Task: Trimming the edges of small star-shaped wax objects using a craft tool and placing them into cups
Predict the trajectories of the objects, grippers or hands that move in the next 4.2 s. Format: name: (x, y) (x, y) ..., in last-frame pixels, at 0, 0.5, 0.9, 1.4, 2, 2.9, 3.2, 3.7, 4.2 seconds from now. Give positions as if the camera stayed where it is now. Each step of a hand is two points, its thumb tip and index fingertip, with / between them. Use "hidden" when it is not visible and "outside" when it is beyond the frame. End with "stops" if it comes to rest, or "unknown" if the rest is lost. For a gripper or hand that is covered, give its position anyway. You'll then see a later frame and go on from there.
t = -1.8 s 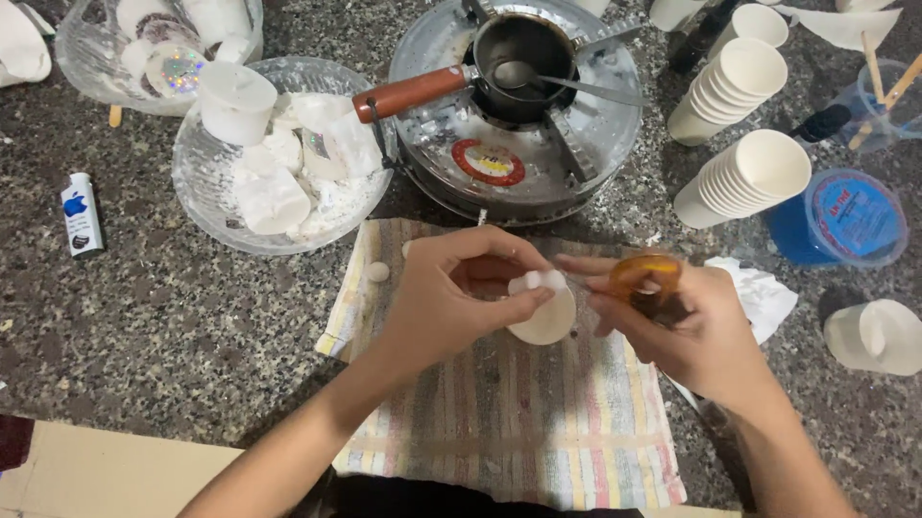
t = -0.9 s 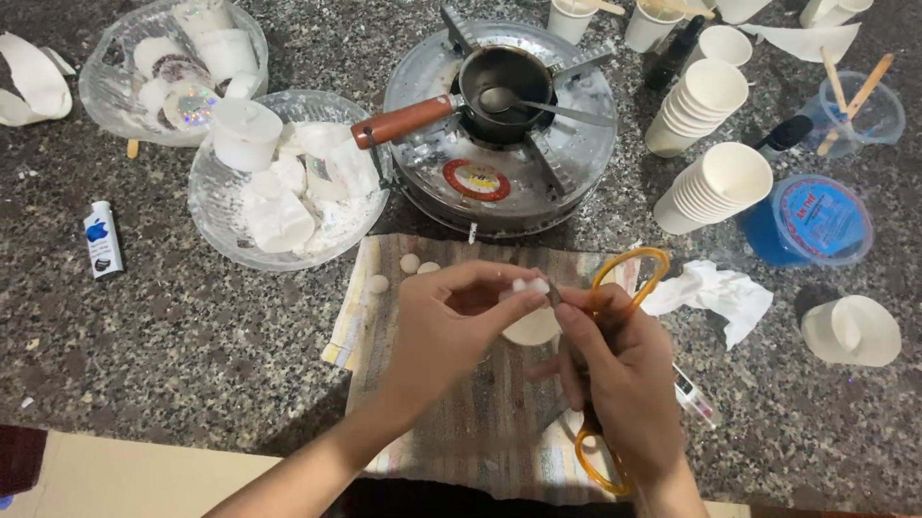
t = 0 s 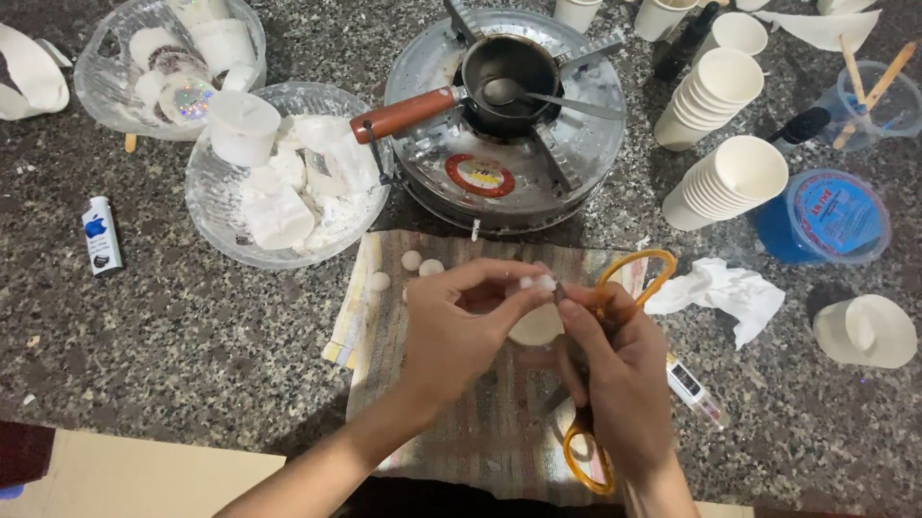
white wax star: (537, 283) (534, 279) (539, 278) (536, 283) (529, 301) (534, 293) stops
left hand: (549, 292)/(544, 275) (545, 287)/(541, 275) (552, 284)/(547, 268) (554, 292)/(546, 265) (544, 319)/(540, 292) (546, 298)/(525, 285) (540, 294)/(468, 275) (542, 291)/(467, 292) (544, 291)/(489, 300)

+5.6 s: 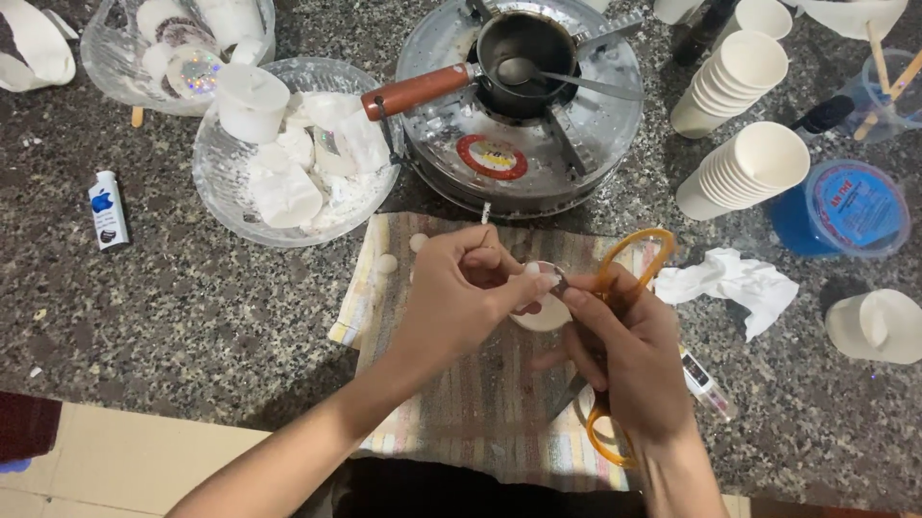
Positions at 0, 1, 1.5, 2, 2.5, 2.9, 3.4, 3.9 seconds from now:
orange-handled scissors: (598, 338) (600, 342) (607, 345) (608, 346) (606, 346) (607, 347) (617, 345) (617, 348)
left hand: (552, 280)/(481, 288) (547, 286)/(492, 289) (553, 284)/(497, 271) (555, 285)/(496, 271) (551, 289)/(494, 275) (553, 285)/(499, 278) (555, 292)/(494, 272) (560, 299)/(504, 284)
right hand: (570, 294)/(562, 289) (568, 310)/(564, 301) (577, 314)/(567, 303) (579, 312)/(568, 307) (577, 309)/(568, 301) (576, 315)/(568, 307) (587, 307)/(576, 295) (586, 315)/(576, 303)

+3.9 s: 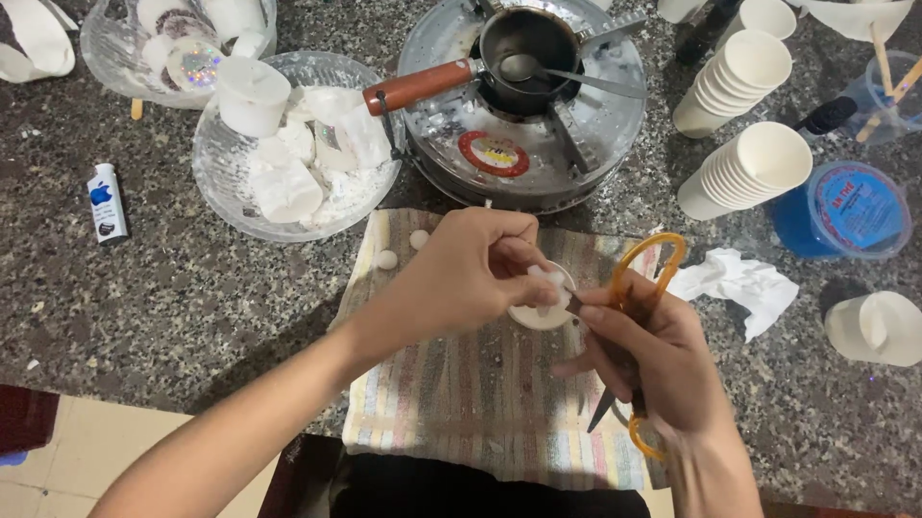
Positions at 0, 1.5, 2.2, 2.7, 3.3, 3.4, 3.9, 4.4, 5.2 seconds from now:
white wax star: (546, 278) (570, 276) (570, 275) (564, 276) (558, 271) (549, 267) (543, 273) stops
orange-handled scissors: (618, 347) (608, 342) (592, 346) (584, 345) (587, 347) (592, 344) (609, 343) (608, 347) (594, 346)
left hand: (562, 298)/(506, 281) (605, 352)/(545, 306) (568, 279)/(551, 321) (557, 280)/(551, 303) (529, 284)/(524, 300) (554, 277)/(516, 282) (552, 277)/(535, 239) (552, 289)/(503, 234) (548, 279)/(490, 243)
right hand: (588, 313)/(578, 302) (581, 288)/(580, 284) (583, 286)/(589, 282) (575, 293)/(582, 298) (574, 293)/(571, 300) (579, 292)/(574, 296) (580, 305)/(568, 302) (580, 313)/(569, 309) (565, 306)/(560, 301)

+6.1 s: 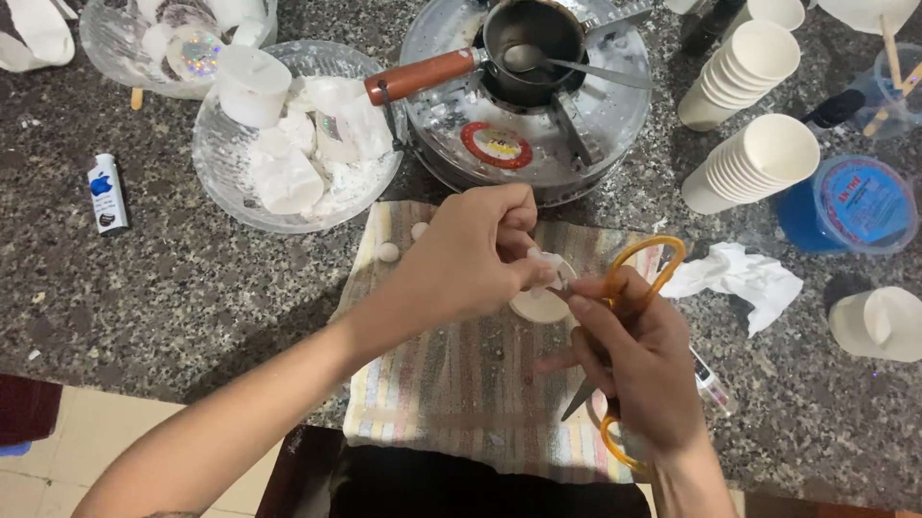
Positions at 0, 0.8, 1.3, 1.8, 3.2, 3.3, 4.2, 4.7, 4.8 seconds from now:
white wax star: (547, 265) (546, 256) (562, 263) (560, 260) (561, 286) (563, 284) (548, 277) (544, 261) (545, 262)
orange-handled scissors: (606, 340) (603, 338) (603, 341) (610, 346) (683, 342) (673, 340) (640, 322) (634, 339) (637, 331)
left hand: (552, 272)/(499, 236) (567, 274)/(555, 245) (565, 268)/(568, 254) (569, 267)/(559, 256) (557, 274)/(572, 265) (560, 270)/(572, 261) (548, 255)/(558, 243) (543, 255)/(550, 232) (541, 264)/(551, 236)
right hand: (577, 300)/(570, 299) (585, 288)/(580, 281) (583, 284)/(575, 272) (590, 285)/(584, 274) (602, 313)/(599, 296) (602, 304)/(593, 297) (589, 293)/(567, 296) (594, 292)/(580, 290) (598, 294)/(584, 289)

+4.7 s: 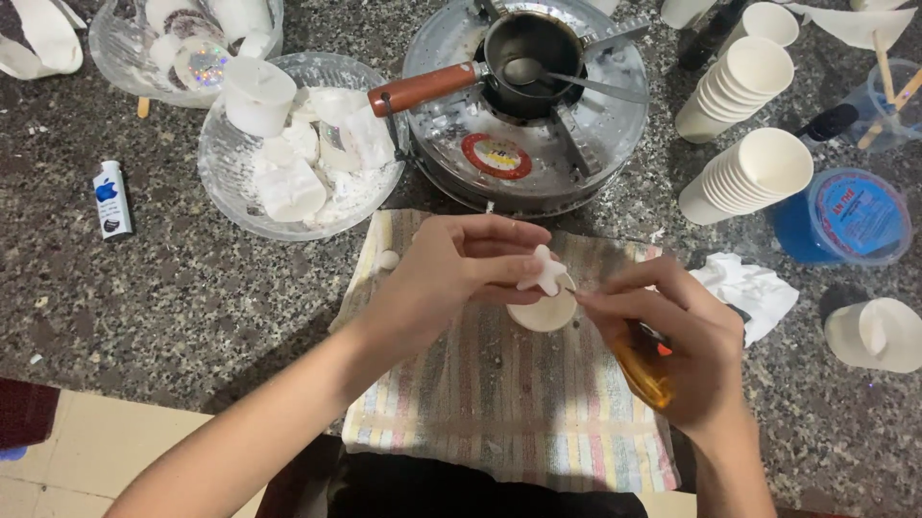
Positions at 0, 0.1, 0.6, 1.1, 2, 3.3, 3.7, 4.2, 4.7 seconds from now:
white wax star: (545, 272) (546, 273) (554, 278) (566, 286) (560, 279) (542, 262) (542, 260) (536, 260) (541, 266)
orange-handled scissors: (634, 350) (637, 342) (655, 324) (690, 334) (686, 306) (661, 285) (668, 290) (655, 300) (654, 306)
left hand: (544, 266)/(551, 243) (542, 275)/(552, 247) (544, 283)/(557, 251) (560, 281)/(581, 273) (561, 270)/(573, 249) (558, 280)/(538, 242) (555, 275)/(514, 247) (546, 276)/(483, 270) (549, 279)/(474, 276)
right hand: (594, 303)/(581, 301) (598, 305)/(584, 300) (600, 299)/(611, 295) (632, 297)/(661, 302) (612, 295)/(663, 294) (596, 283)/(607, 282) (598, 283)/(632, 279) (589, 291)/(608, 288) (592, 295)/(615, 290)

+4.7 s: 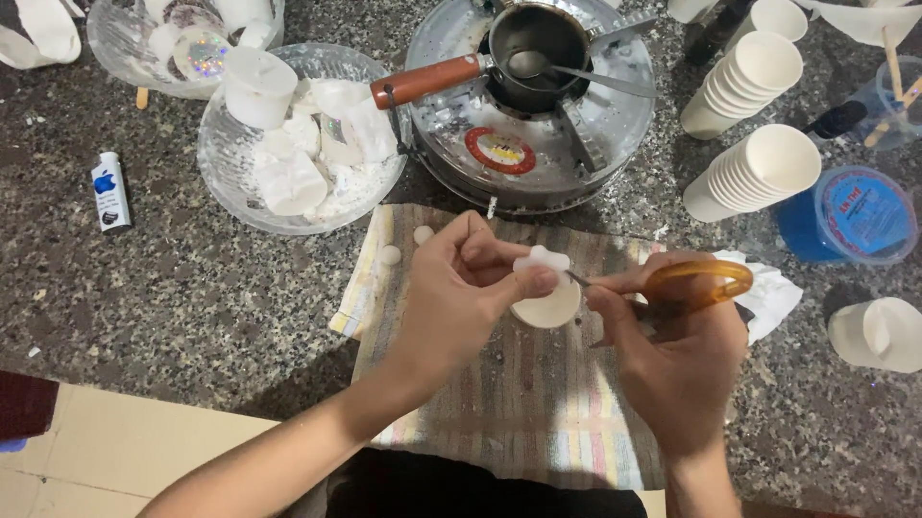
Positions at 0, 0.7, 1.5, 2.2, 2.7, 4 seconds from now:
orange-handled scissors: (657, 304) (663, 314) (663, 314) (714, 299) (706, 307) (749, 269)
white paper cup: (546, 299) (546, 299) (546, 299) (546, 299) (546, 299) (591, 353)
left hand: (552, 275)/(475, 272) (555, 277)/(479, 273) (561, 277)/(505, 279) (562, 292)/(569, 245) (552, 311)/(567, 257) (548, 369)/(614, 323)
right hand: (594, 292)/(617, 287) (600, 296)/(644, 290) (601, 297)/(637, 289) (642, 271)/(709, 271) (632, 281)/(688, 275) (673, 250)/(759, 224)

